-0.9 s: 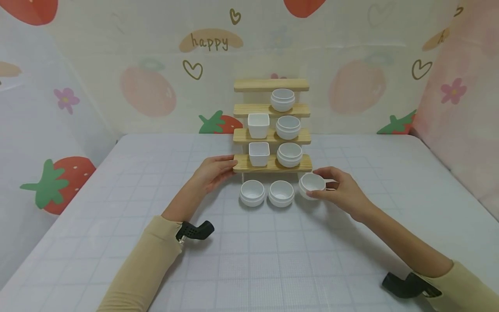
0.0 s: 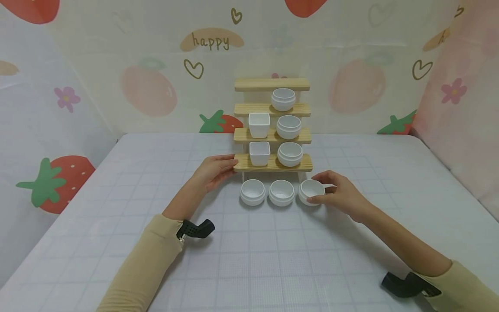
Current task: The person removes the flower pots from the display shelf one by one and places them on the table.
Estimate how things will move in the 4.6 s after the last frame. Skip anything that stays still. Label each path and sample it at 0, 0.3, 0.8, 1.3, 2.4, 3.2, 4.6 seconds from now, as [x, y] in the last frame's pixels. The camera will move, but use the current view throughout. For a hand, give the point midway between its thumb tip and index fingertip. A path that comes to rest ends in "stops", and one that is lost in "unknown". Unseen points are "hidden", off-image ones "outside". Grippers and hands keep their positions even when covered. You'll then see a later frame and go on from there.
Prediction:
right hand: [302, 186] [302, 187] [301, 189] [301, 189] [306, 182] [306, 163] [306, 137]

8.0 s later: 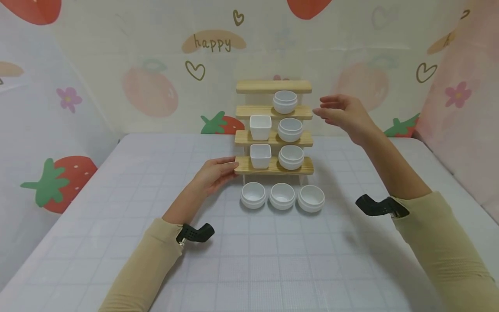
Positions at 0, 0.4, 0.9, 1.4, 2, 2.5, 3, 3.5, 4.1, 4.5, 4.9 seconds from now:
round white flower pot: [285, 102] [285, 102] [285, 102] [285, 102] [285, 102] [284, 101] [284, 101] [285, 101] [290, 101] [296, 102] [300, 103]
right hand: [309, 108] [305, 105] [300, 103] [292, 100] [285, 99] [279, 100] [279, 102] [280, 100] [285, 101] [290, 101] [294, 103]

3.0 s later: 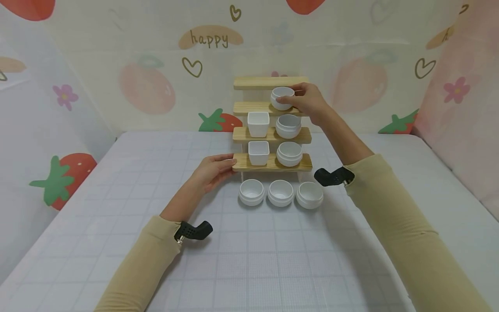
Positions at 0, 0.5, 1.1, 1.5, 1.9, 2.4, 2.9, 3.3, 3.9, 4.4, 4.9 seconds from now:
round white flower pot: [282, 98] [283, 97] [288, 98] [294, 98] [298, 99] [303, 104] [308, 109] [310, 114] [318, 122] [325, 130] [334, 139]
right hand: [278, 99] [278, 97] [283, 98] [288, 98] [292, 99] [297, 104] [301, 109] [303, 114] [309, 122] [316, 128] [323, 137]

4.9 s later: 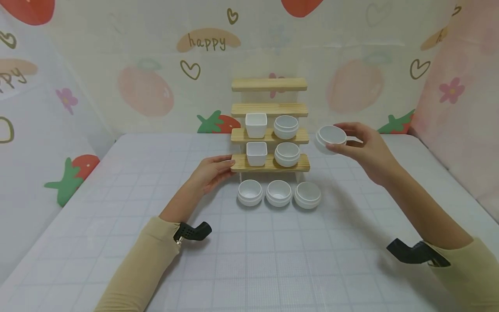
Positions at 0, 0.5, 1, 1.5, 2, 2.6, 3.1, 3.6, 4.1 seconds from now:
round white flower pot: [331, 140] [338, 149] [339, 160] [340, 170] [340, 179] [339, 187] [337, 192] [336, 194] [336, 196]
right hand: [320, 137] [326, 148] [328, 158] [329, 167] [330, 174] [329, 182] [328, 187] [326, 190] [327, 192]

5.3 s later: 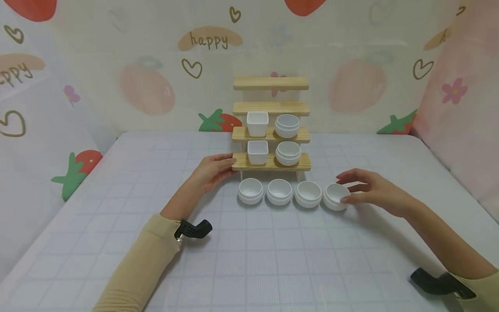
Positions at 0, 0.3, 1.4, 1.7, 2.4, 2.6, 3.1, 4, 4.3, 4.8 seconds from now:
right hand: [330, 186] [330, 181] [318, 157] [315, 151] [304, 139] [302, 136] [295, 128] [278, 114] [273, 111] [265, 111]

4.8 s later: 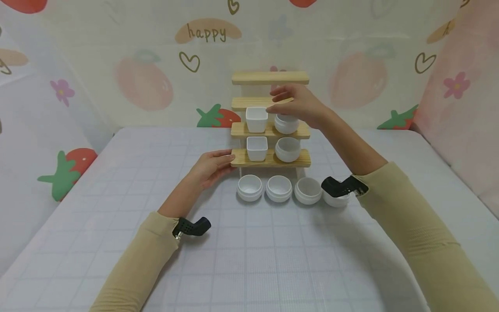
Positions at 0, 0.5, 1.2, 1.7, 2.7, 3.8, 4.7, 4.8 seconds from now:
square white flower pot: [257, 120] [257, 120] [257, 120] [256, 120] [253, 120] [252, 117] [256, 109] [256, 109]
right hand: [264, 106] [260, 107] [257, 113] [253, 119] [249, 119] [249, 116] [251, 108] [251, 107]

